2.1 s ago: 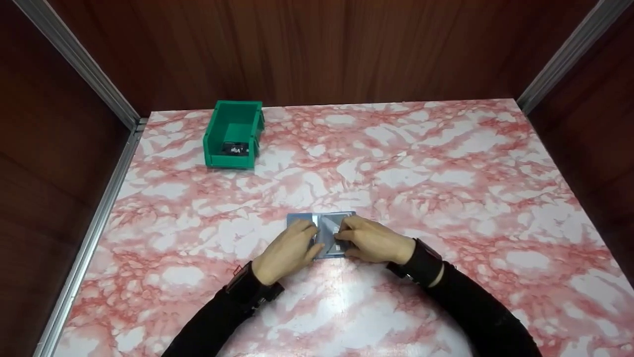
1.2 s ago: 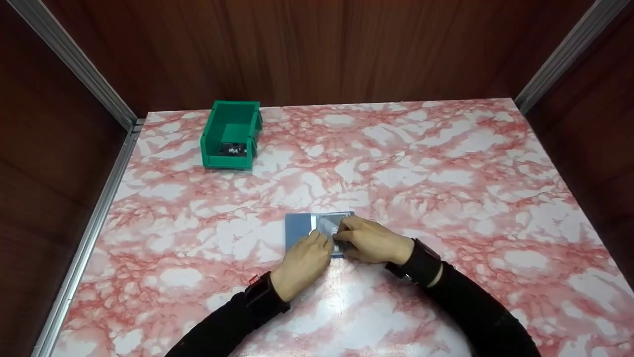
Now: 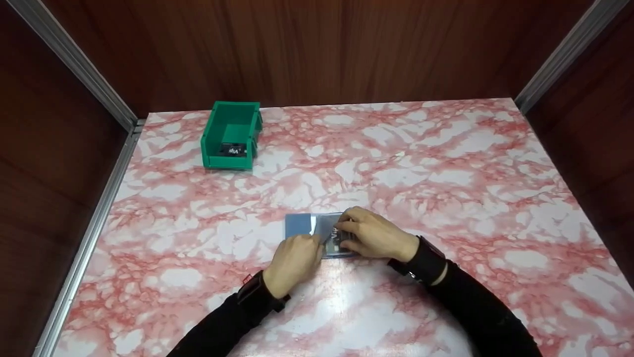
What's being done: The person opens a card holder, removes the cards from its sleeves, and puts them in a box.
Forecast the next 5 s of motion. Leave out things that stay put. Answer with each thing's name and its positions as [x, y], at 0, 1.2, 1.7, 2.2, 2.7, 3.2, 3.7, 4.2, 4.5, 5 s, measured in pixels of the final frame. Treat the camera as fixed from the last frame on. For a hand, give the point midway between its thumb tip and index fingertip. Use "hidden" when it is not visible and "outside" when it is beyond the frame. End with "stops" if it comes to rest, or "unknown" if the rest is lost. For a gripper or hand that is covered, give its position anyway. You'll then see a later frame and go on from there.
left hand: [322, 244] [293, 245] [294, 247] [293, 249] [311, 230] [329, 231] [329, 234] [332, 234] stops

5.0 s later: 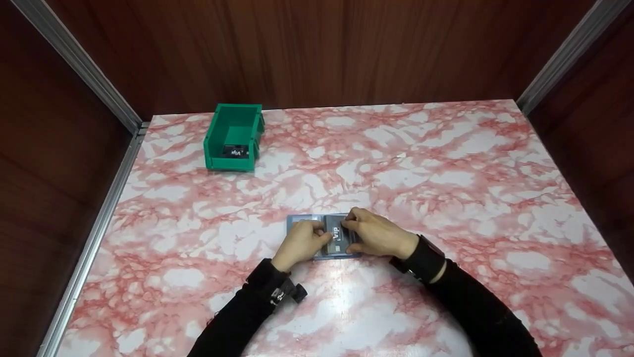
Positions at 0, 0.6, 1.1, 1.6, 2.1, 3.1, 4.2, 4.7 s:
black VIP card: [338, 235] [338, 235] [338, 234] [337, 234] [337, 234] [333, 234] [326, 233] [323, 234]
left hand: [335, 234] [333, 228] [333, 227] [332, 228] [332, 227] [328, 227] [322, 224] [320, 224]

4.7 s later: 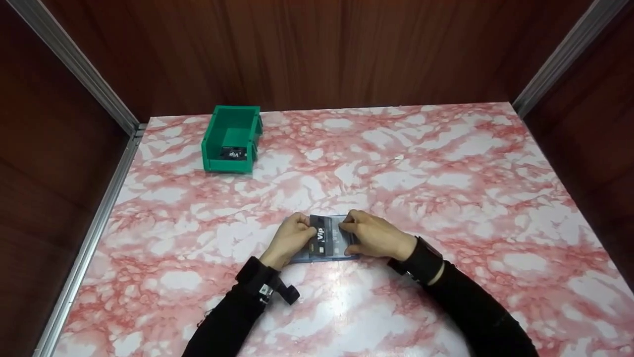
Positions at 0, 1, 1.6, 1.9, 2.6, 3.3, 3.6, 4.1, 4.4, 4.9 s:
black VIP card: [321, 236] [288, 203] [252, 155] [232, 142] [228, 153] [229, 155] [230, 156] [233, 154] stops
left hand: [318, 226] [282, 197] [246, 152] [227, 140] [219, 151] [220, 154] [221, 155] [222, 155] [222, 156] [233, 159]

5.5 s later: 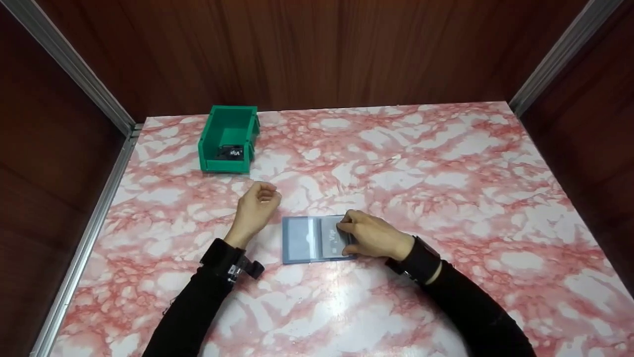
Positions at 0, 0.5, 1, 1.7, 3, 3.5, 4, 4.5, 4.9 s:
left hand: [283, 190] [313, 232] [314, 241] [312, 245] [310, 246] [311, 245] [327, 249] stops

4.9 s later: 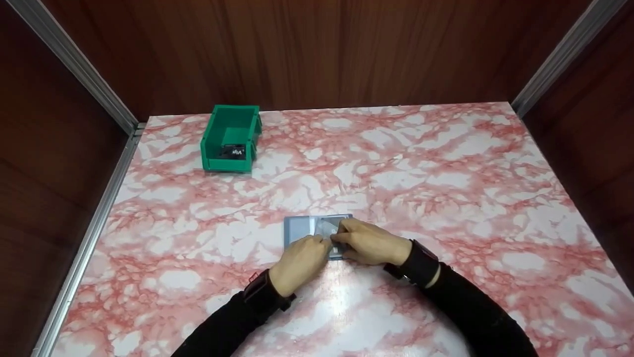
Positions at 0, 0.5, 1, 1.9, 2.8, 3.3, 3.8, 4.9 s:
left hand: [330, 246] [322, 245] [303, 245] [294, 248] [293, 249] [291, 249] [302, 237] [328, 230]
right hand: [341, 244] [344, 233] [347, 230] [347, 234] stops

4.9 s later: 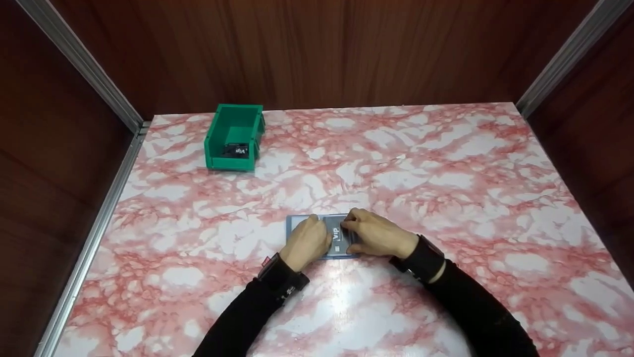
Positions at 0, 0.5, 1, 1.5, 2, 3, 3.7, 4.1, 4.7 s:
black VIP card: [338, 235] [338, 235] [337, 235] [337, 234] [337, 234] [336, 234] [332, 233] [328, 233] [325, 233]

